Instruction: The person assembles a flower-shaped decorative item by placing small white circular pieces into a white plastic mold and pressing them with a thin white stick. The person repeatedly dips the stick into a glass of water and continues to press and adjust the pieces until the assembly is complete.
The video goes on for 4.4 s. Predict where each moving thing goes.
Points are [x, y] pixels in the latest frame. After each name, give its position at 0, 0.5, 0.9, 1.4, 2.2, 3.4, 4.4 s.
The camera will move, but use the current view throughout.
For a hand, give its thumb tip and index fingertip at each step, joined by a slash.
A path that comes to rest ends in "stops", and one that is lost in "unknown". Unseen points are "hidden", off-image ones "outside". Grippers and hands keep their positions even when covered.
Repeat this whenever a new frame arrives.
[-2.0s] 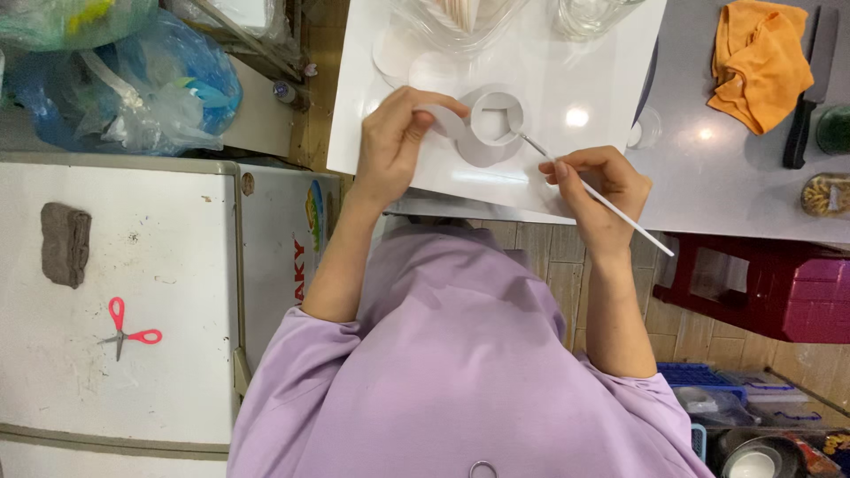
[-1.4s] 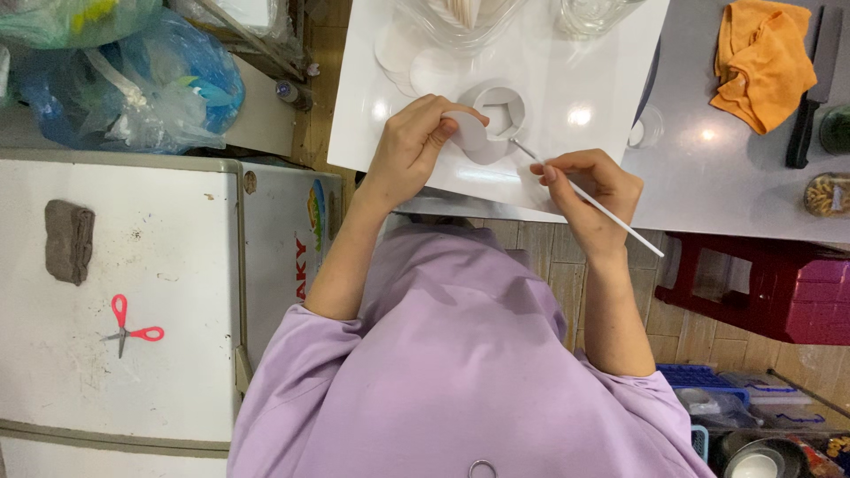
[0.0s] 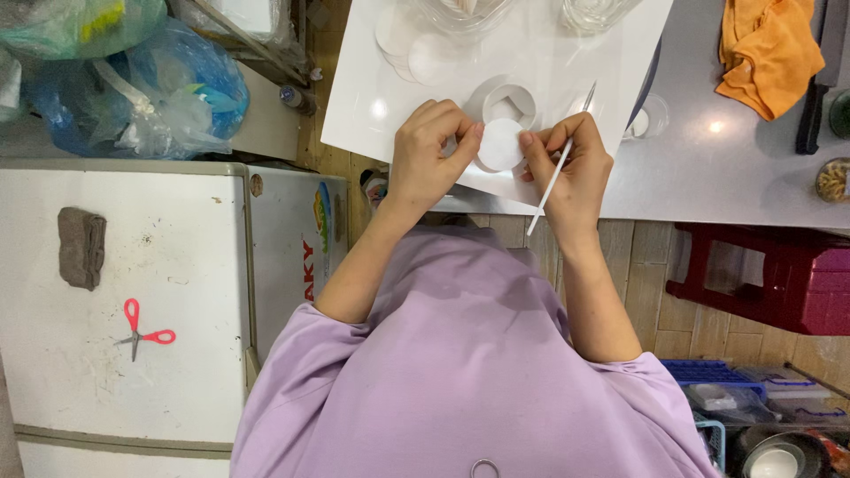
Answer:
thin white brush stick: [562, 159] [562, 159] [559, 150] [554, 148] [550, 143] [555, 137] hidden
left hand: [480, 127]/[463, 141] [480, 134]/[464, 146] [481, 135]/[463, 147] [487, 134]/[463, 140] [505, 140]/[497, 133] [498, 135]/[482, 111] [453, 126]/[448, 134]
right hand: [527, 133]/[553, 149] [525, 133]/[550, 149] [521, 133]/[551, 139] [512, 138]/[547, 139] [519, 144]/[541, 150] [515, 137]/[543, 143] outside

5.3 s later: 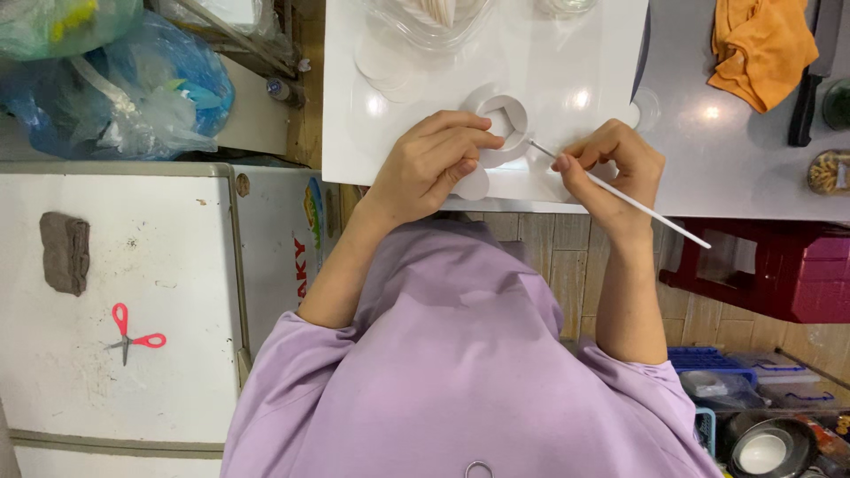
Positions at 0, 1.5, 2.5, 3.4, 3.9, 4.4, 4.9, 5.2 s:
thin white brush stick: [619, 194] [585, 190] [548, 167] [548, 162] [549, 161] [551, 154] [539, 152] [533, 138]
white round petal piece: [470, 182] [515, 165] [483, 148] [486, 150] [486, 149] [486, 155] [490, 147] hidden
left hand: [482, 158]/[495, 143] [510, 152]/[513, 142] [474, 130]/[447, 144] [473, 131]/[452, 146] [473, 132]/[452, 146] [493, 145]/[485, 135] [498, 140]/[487, 131] [490, 141]/[480, 125]
right hand: [560, 152]/[583, 168] [540, 162]/[543, 154] [502, 139]/[526, 95] [504, 134]/[533, 84] [502, 134]/[534, 82] [499, 134]/[535, 80] [503, 135]/[508, 91] [502, 132]/[500, 88]

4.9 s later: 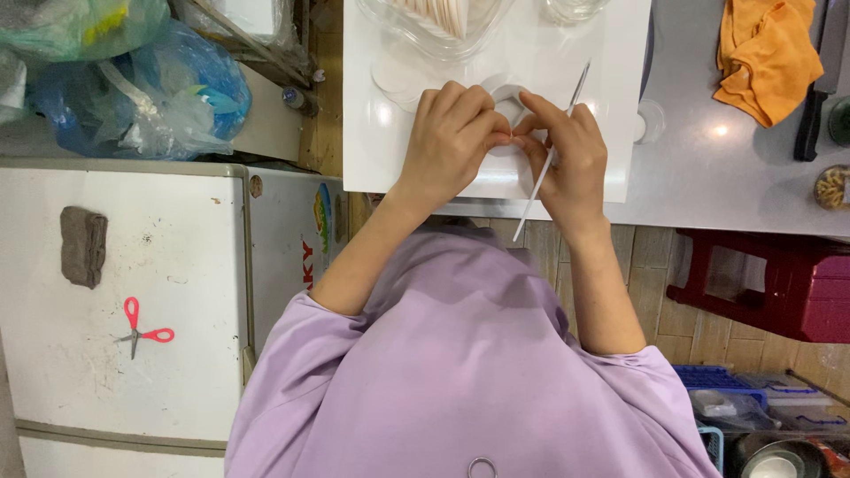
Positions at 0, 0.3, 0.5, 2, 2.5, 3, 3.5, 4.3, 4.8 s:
thin white brush stick: [551, 151] [546, 137] [545, 134] [558, 123] [567, 147] [755, 31] [691, 117] [625, 206] [635, 189]
white flower on ring mold: [507, 112] [506, 107] [505, 104] [518, 104] [511, 121] [520, 127] stops
left hand: [511, 138]/[501, 129] [504, 139]/[495, 123] [499, 134]/[488, 123] [494, 112]/[498, 118] [478, 121]/[482, 111] [404, 85]/[385, 48] [530, 167]/[514, 97] [517, 158]/[535, 79] [534, 152]/[533, 81]
right hand: [516, 135]/[523, 90] [516, 132]/[515, 87] [510, 131]/[505, 98] [523, 123]/[535, 76] [531, 143]/[540, 83] [678, 4]/[687, 10] outside [583, 164]/[602, 174] [582, 152]/[603, 155]

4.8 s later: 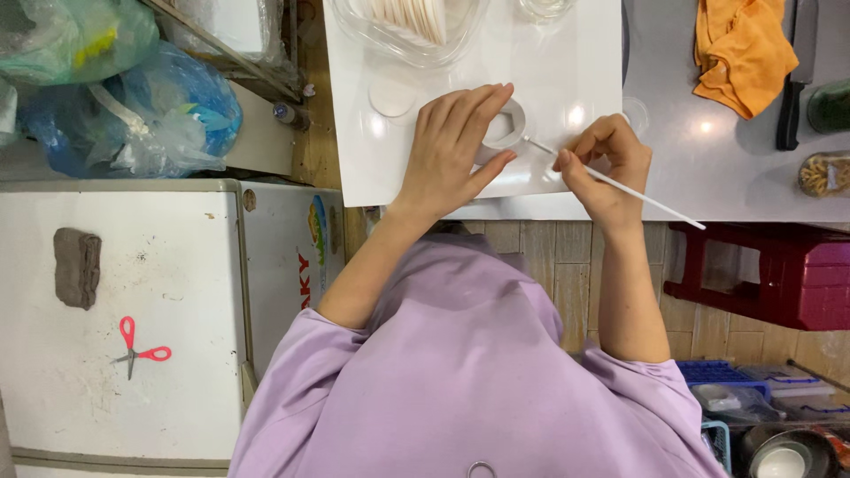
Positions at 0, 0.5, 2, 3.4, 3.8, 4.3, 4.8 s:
thin white brush stick: [614, 183] [619, 168] [565, 155] [594, 148] [558, 150] stops
white round petal piece: [392, 93] [387, 89] [489, 148] [523, 144] [489, 151] stops
left hand: [512, 153]/[506, 84] [414, 97]/[385, 54] [478, 134]/[480, 135] [401, 92]/[383, 86] [477, 134]/[461, 150] stops
right hand: [560, 150]/[580, 152] [578, 132]/[599, 133] [513, 136]/[540, 137] [541, 125]/[575, 129] [507, 129]/[543, 136] stops

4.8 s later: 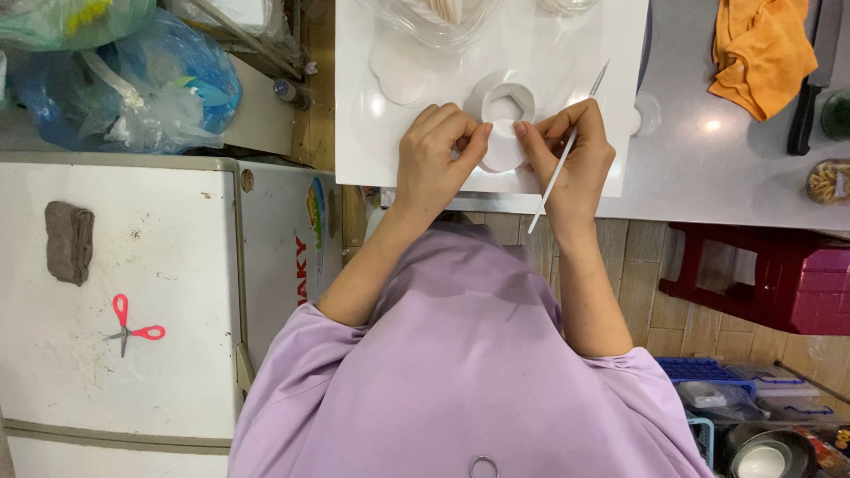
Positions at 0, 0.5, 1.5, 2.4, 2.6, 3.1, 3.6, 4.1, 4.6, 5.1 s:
thin white brush stick: [568, 147] [567, 147] [613, 156] [641, 171] [646, 175] [605, 217] [633, 171] [633, 169] [662, 162] [577, 153]
white flower on ring mold: [503, 109] [507, 110] [520, 123] [521, 139] [519, 134] [518, 128] [507, 123] [507, 123] [506, 120] [492, 115]
white round petal piece: [401, 81] [401, 81] [401, 81] [401, 81] [401, 81] [401, 81] [410, 79] [419, 77] [587, 157] [502, 161]
left hand: [488, 127]/[470, 145] [510, 136]/[498, 129] [525, 156]/[506, 134] [519, 168]/[510, 137] [513, 163]/[501, 154] [520, 164]/[507, 147] [462, 92]/[451, 76] [418, 81]/[402, 57] [504, 151]/[492, 140] [487, 128]/[464, 131]
right hand: [521, 120]/[555, 135] [518, 132]/[536, 135] [599, 142]/[576, 100] outside [600, 135]/[622, 148] [582, 180]/[596, 196] [617, 171]/[600, 141] [598, 154]/[599, 137] [611, 137]/[622, 142] [525, 150]/[535, 122]

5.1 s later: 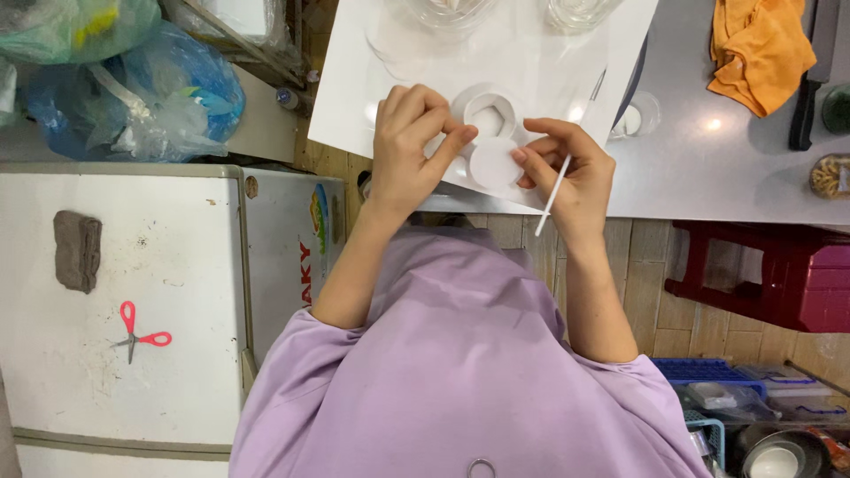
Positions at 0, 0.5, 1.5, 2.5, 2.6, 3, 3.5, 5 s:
thin white brush stick: [570, 154] [557, 139] [598, 139] [622, 137] [622, 137] [620, 136] [621, 135] [545, 138]
white flower on ring mold: [487, 118] [487, 118] [482, 124] [417, 104] [426, 110] [443, 120] [446, 130] [464, 121]
white round petal piece: [495, 163] [482, 156] [528, 137] [559, 129] [559, 131] [557, 131] [557, 131] [472, 168]
left hand: [480, 132]/[458, 136] [472, 136]/[455, 148] [471, 138]/[464, 129] [324, 92]/[405, 35] [322, 94]/[417, 37] [393, 141]/[441, 46] [382, 153]/[446, 42] [437, 143]/[425, 152]
right hand: [519, 152]/[528, 125] [504, 139]/[525, 94] [553, 123]/[581, 82] [578, 116]/[613, 77] [580, 117]/[616, 77] [575, 119]/[612, 80] [576, 118]/[613, 77] [491, 149]/[510, 91]

